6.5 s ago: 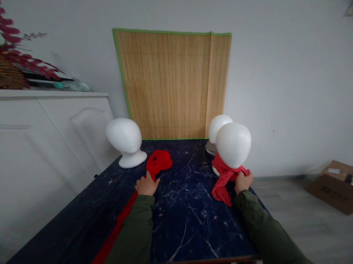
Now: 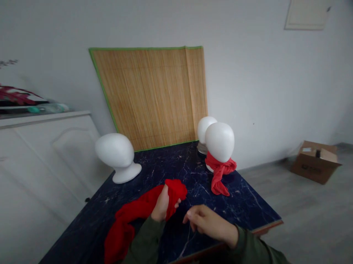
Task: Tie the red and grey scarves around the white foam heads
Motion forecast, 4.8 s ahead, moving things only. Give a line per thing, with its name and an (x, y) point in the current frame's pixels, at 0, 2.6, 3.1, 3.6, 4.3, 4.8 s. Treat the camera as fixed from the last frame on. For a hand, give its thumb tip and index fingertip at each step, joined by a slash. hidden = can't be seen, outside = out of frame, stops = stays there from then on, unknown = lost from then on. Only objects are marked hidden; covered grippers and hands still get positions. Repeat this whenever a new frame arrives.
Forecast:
long bright red scarf: (145, 207) hidden hidden outside (190, 260) (133, 242)
white foam head: (117, 156) (157, 191) (150, 201) stops
left hand: (174, 185)/(181, 199) (170, 208)/(156, 196) unknown

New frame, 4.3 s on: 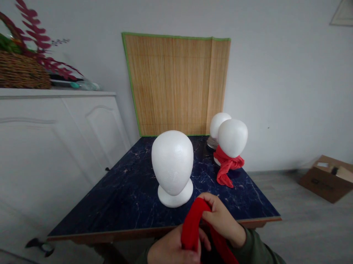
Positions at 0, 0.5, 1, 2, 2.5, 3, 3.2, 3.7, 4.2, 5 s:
long bright red scarf: (197, 220) (152, 199) (201, 145) (188, 203) (185, 202) (190, 202) (192, 201) (190, 202) (187, 200) (193, 205)
white foam head: (173, 167) (173, 167) (173, 167) (173, 167) (173, 167) (173, 167) (173, 167) (173, 167) (173, 167) (191, 162)
right hand: (197, 216)/(195, 210) (221, 241)/(223, 236) (201, 133)/(196, 136) (193, 200)/(191, 194) (179, 222)/(186, 205) (201, 204)/(196, 201) (206, 197)/(202, 195) (209, 181)/(208, 175) (200, 177)/(195, 183) unknown

